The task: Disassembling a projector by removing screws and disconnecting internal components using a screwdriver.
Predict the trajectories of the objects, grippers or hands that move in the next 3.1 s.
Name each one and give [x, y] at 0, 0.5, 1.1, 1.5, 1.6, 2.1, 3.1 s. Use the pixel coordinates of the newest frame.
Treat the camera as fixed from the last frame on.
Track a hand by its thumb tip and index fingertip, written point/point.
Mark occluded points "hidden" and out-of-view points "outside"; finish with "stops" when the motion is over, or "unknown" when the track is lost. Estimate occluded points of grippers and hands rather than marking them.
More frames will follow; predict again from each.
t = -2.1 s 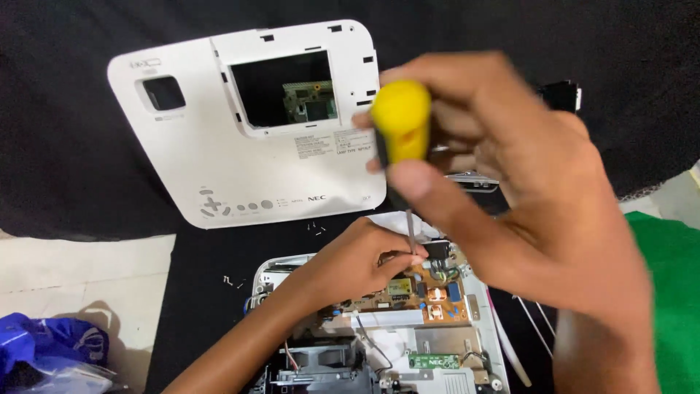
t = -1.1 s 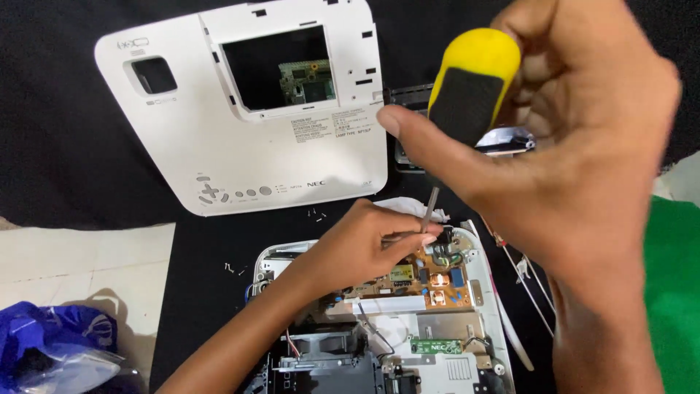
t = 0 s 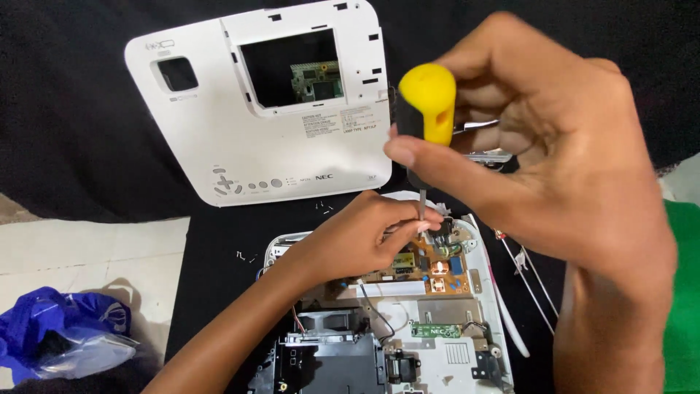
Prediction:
yellow and black screwdriver: [424, 129] [407, 126] [421, 124] [437, 108] [418, 111] [398, 133] [452, 108]
left hand: [420, 225]/[440, 224] [419, 222]/[439, 210] [418, 219]/[431, 217] [430, 226]/[422, 228] [418, 224]/[402, 241] [413, 227]/[422, 230] [323, 214]/[323, 216]
right hand: [386, 141]/[437, 95] [421, 115]/[399, 14] [412, 127]/[414, 60] [379, 146]/[394, 95] [381, 138]/[400, 91] [362, 145]/[394, 115] [438, 84]/[492, 31]

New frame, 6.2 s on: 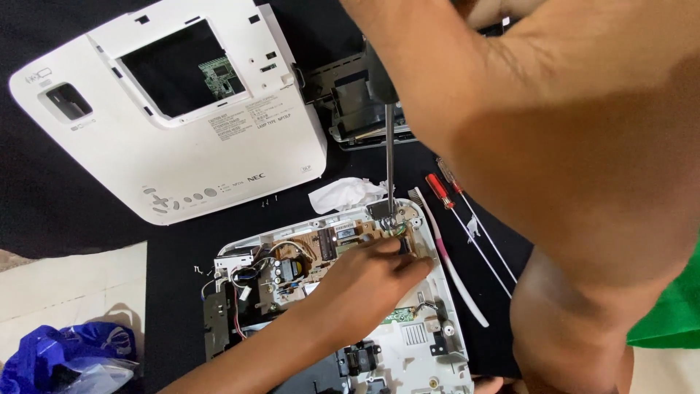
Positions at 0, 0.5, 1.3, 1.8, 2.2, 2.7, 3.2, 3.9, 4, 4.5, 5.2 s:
yellow and black screwdriver: hidden hidden [542, 104] [466, 151] [401, 165] [379, 175] [357, 196] [366, 202] [362, 212] [369, 220] [403, 231]
left hand: [391, 276]/[428, 264] [387, 275]/[418, 272] [392, 256]/[390, 246] [402, 270]/[413, 276] [410, 268]/[404, 274] [404, 261]/[401, 275] [405, 261]/[400, 274] [410, 266]/[400, 277] [410, 268]/[400, 278] [413, 265]/[408, 275] [416, 271]/[419, 278]

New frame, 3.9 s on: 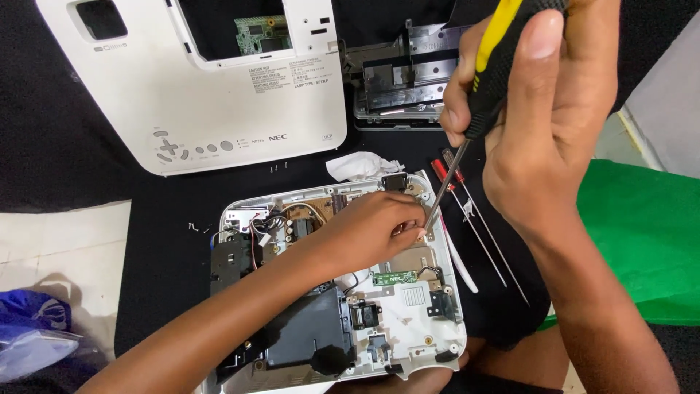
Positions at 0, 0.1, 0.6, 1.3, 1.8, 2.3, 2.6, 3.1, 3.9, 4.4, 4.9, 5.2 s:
yellow and black screwdriver: [481, 112] [482, 116] [491, 120] [510, 135] [514, 126] [460, 112] [466, 106] [490, 125] [463, 133] [491, 142] [463, 123] [458, 135]
left hand: [421, 230]/[409, 241] [421, 232]/[411, 241] [423, 230]/[416, 240] [428, 233]/[428, 241] [429, 233]/[427, 242] [427, 226]/[413, 240] [428, 229]/[426, 234] [428, 225]/[428, 238] [431, 221]/[437, 233] [437, 216]/[430, 230] [437, 211]/[433, 221] [438, 210]/[432, 224]
right hand: [546, 26]/outside [542, 29]/outside [513, 43]/[540, 7] [566, 116]/[504, 49] [540, 105]/[522, 74] [496, 54]/[446, 20] [433, 98]/[495, 28] [492, 122]/[493, 38] [482, 131]/[482, 43] [516, 128]/outside [421, 89]/[460, 43] [442, 101]/[456, 67]

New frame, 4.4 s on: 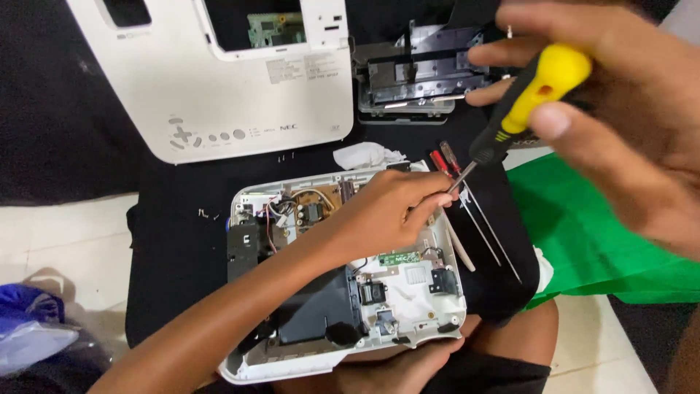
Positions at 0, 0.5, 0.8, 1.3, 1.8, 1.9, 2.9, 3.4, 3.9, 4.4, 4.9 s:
yellow and black screwdriver: [507, 120] [480, 107] [475, 118] [478, 108] [514, 100] [516, 101] [485, 112] [488, 108] [525, 107] [658, 138] [447, 170]
left hand: [446, 198]/[439, 212] [445, 194]/[441, 204] [445, 194]/[439, 207] [440, 194]/[445, 198] [448, 193]/[464, 181] [446, 193]/[461, 186] [442, 196]/[451, 198] [440, 195]/[438, 209] [450, 196]/[457, 200] [345, 204]/[351, 154] [167, 215]/[170, 204]
right hand: [531, 106]/[514, 3] [444, 78]/[479, 39] [463, 88]/[474, 59] [483, 84]/[487, 30] [488, 66]/[539, 50] [505, 63]/[552, 42] [504, 80]/[483, 31] [486, 76]/[500, 37] [500, 51]/[580, 45] [640, 53]/[625, 85] [426, 159]/[438, 144]

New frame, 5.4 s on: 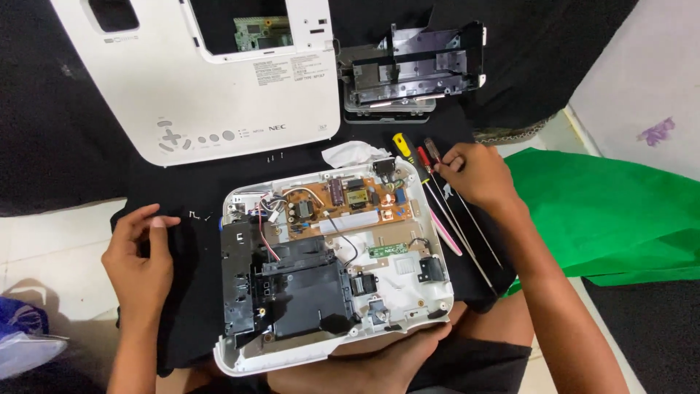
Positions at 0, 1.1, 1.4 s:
long screwdriver with clear handle: [456, 193] [236, 54] [216, 65]
left hand: [156, 221]/[158, 209] [251, 175]/[254, 181] [254, 178]/[254, 184]
right hand: [442, 168]/[446, 170] [316, 83]/[325, 76] [299, 91]/[309, 86]

